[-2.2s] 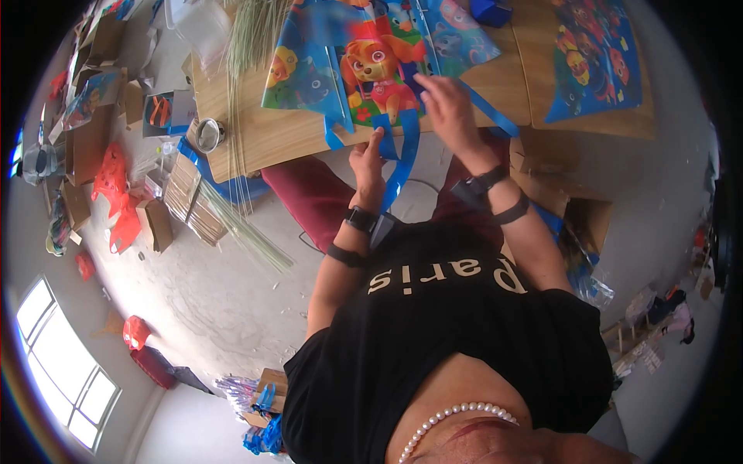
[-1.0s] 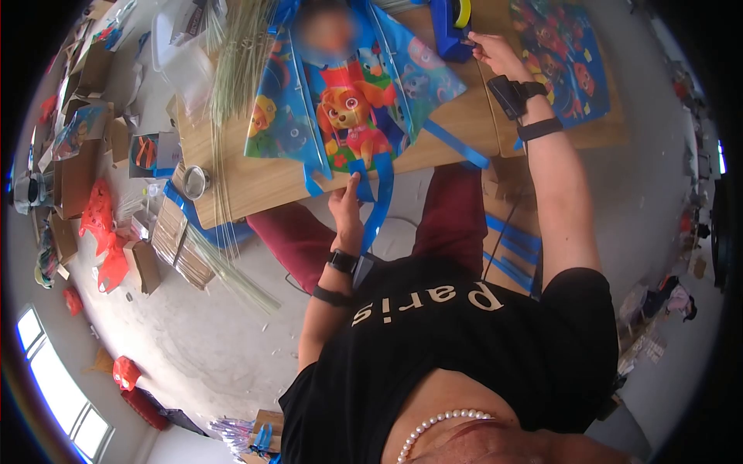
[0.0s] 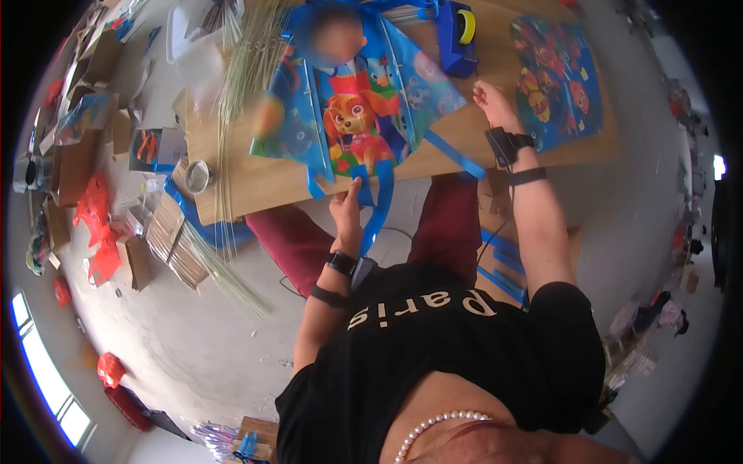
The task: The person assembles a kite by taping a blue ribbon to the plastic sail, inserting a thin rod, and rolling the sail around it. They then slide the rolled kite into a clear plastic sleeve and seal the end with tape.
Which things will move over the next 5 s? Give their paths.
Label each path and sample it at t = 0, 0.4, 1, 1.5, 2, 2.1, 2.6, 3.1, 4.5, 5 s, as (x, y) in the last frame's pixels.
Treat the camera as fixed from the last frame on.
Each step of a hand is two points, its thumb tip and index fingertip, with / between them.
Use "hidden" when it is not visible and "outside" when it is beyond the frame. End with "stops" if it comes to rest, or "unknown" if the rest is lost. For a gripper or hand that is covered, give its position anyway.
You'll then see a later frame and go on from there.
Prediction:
blue cartoon-printed kite sail: (351, 90) (349, 98) (348, 99) (348, 98) (350, 98) (349, 98) (348, 98) (348, 97) (357, 88) (465, 81)
blue ribbon kite tail: (381, 206) (381, 203) (376, 217) (376, 216) (376, 219) (376, 219) (377, 217) (380, 208) (360, 225) (413, 227)
left hand: (356, 180)/(358, 180) (356, 180)/(357, 179) (357, 180)/(357, 179) (357, 180)/(358, 179) (356, 181)/(357, 178) (357, 180)/(358, 180) (356, 174)/(356, 174) (357, 174)/(355, 172) (337, 229)/(333, 218) (313, 239)/(312, 227)
right hand: (479, 81)/(475, 84) (408, 121)/(389, 128) (372, 160)/(359, 170) (370, 159)/(359, 167) (369, 161)/(358, 167) (370, 161)/(358, 166) (370, 168)/(358, 170) (365, 155)/(363, 131) (360, 121)/(368, 113) (531, 110)/(522, 103)

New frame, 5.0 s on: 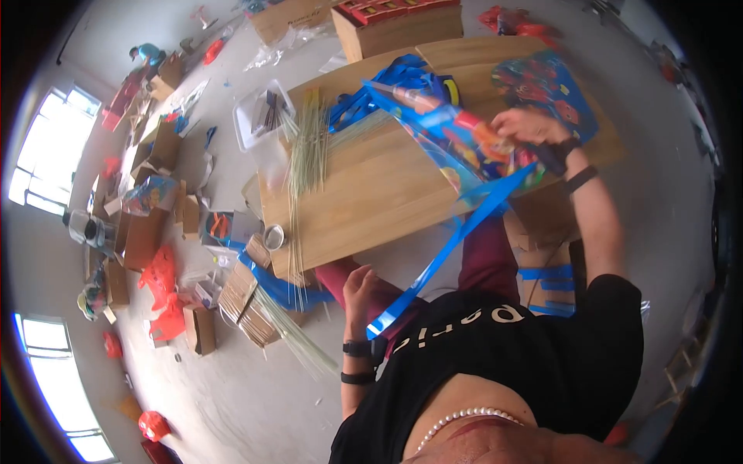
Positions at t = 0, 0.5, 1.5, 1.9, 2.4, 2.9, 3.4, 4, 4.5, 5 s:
blue cartoon-printed kite sail: (453, 130) (453, 6) (421, 167) (428, 153) (425, 135) outside (413, 128) (404, 168) (406, 167) (412, 171)
blue ribbon kite tail: (447, 249) (537, 127) (531, 128) (543, 123) (548, 124) (522, 70) (503, 119) (516, 139) stops
left hand: (371, 272)/(370, 265) (349, 216)/(345, 205) (394, 165)/(396, 155) (398, 155)/(404, 147) (371, 99)/(379, 94) (313, 2)/outside (349, 190)/(357, 182) (362, 242)/(362, 224) (373, 243)/(368, 222) (373, 242)/(368, 223)
right hand: (502, 131)/(497, 129) (562, 37)/(552, 23) (496, 138)/(484, 128) (494, 141)/(487, 128) (475, 112)/(476, 110) outside (464, 159)/(459, 156) (459, 198)/(451, 190) (420, 230)/(417, 205) (456, 215)/(460, 189)

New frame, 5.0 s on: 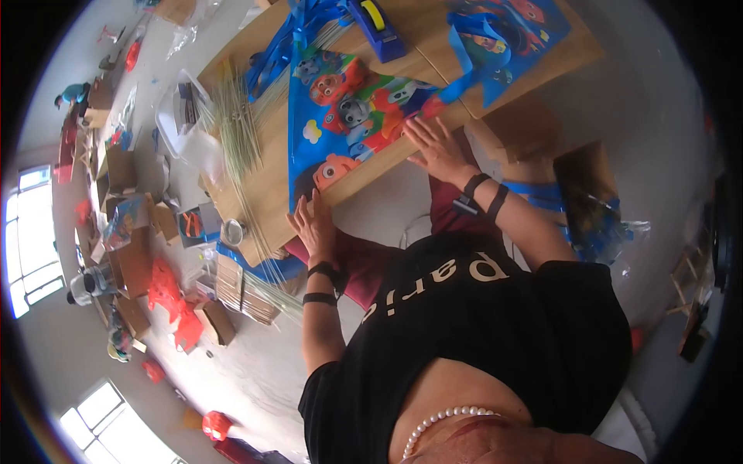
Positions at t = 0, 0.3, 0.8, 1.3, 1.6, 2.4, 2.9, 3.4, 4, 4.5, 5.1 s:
blue cartoon-printed kite sail: (346, 121) (347, 113) (360, 107) (360, 104) (360, 101) (359, 99) (355, 99) (354, 101) (352, 107) (346, 108) (347, 109)
blue ribbon kite tail: (467, 46) (467, 46) (465, 51) (455, 58) (453, 57) (452, 59) (459, 56) (471, 54) (468, 59) (470, 67) (497, 57)
left hand: (327, 208)/(315, 191) (334, 204)/(318, 187) (450, 132)/(434, 102) stops
right hand: (409, 157)/(407, 127) (428, 147)/(426, 116) (435, 135)/(430, 111) (446, 107)/(451, 98) (438, 104)/(448, 93) (440, 88)/(439, 84) (468, 72)/(449, 80) (458, 73)/(450, 73) (472, 54)/(469, 53) (481, 43)/(472, 41) (528, 22)/(518, 18)

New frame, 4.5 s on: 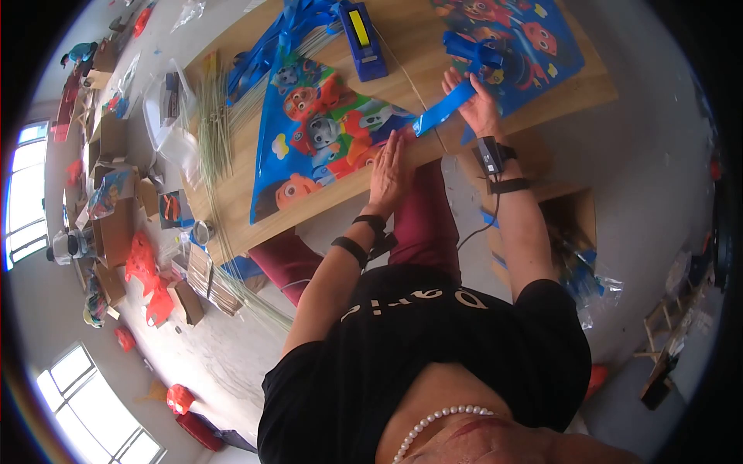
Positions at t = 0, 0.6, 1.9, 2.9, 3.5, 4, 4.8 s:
blue ribbon kite tail: (462, 93) (495, 85) (311, 119) (303, 149) (310, 148) stops
left hand: (411, 169)/(402, 136) (413, 168)/(407, 136) (437, 165)/(413, 131) (434, 165)/(412, 133) (433, 167)/(417, 135) (429, 168)/(418, 138) (376, 210)/(348, 183)
right hand: (472, 76)/(463, 72) (536, 55)/(525, 50) (276, 166)/(272, 161) (279, 192)/(268, 181) stops

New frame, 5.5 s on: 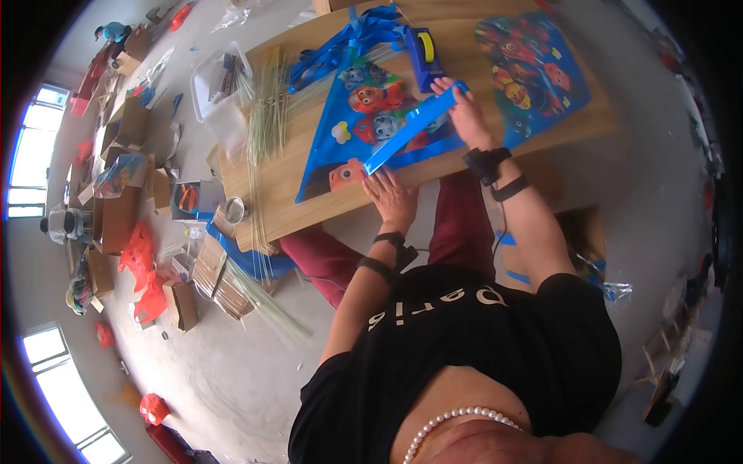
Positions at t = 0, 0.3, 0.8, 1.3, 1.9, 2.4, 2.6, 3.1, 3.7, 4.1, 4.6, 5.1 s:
blue ribbon kite tail: (412, 128) (428, 139) (426, 148) (415, 154) (415, 152) (434, 141) (433, 142) (448, 134) (431, 146) (417, 152) stops
right hand: (455, 85)/(442, 80) (494, 100)/(484, 96) (471, 122)/(463, 112) (451, 150)/(440, 140) (434, 162)/(434, 140) (435, 162)/(434, 141) (435, 161)/(432, 138) (435, 163)/(434, 143) (433, 164)/(435, 131) stops

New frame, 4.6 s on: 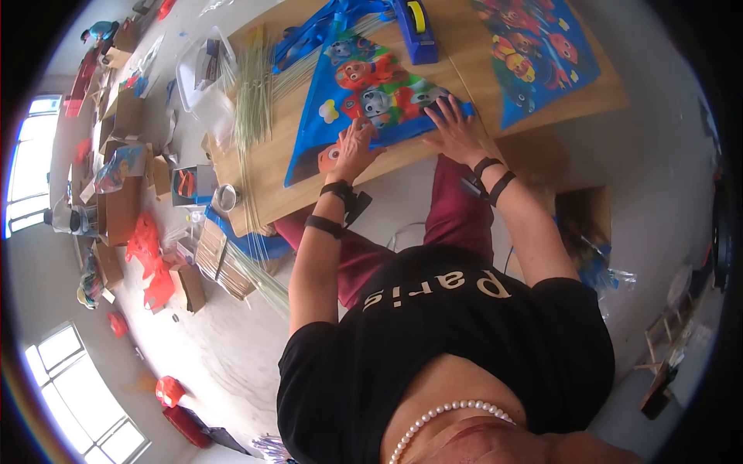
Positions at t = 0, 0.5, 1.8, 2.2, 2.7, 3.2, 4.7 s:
blue ribbon kite tail: (409, 129) (405, 130) (406, 129) (407, 130) (405, 131) (403, 132) (426, 121)
left hand: (383, 152)/(375, 134) (371, 155)/(367, 149) (386, 150)/(371, 138) (385, 151)/(374, 141) (373, 154)/(371, 149) (371, 163)/(373, 153) (368, 155)/(369, 142)

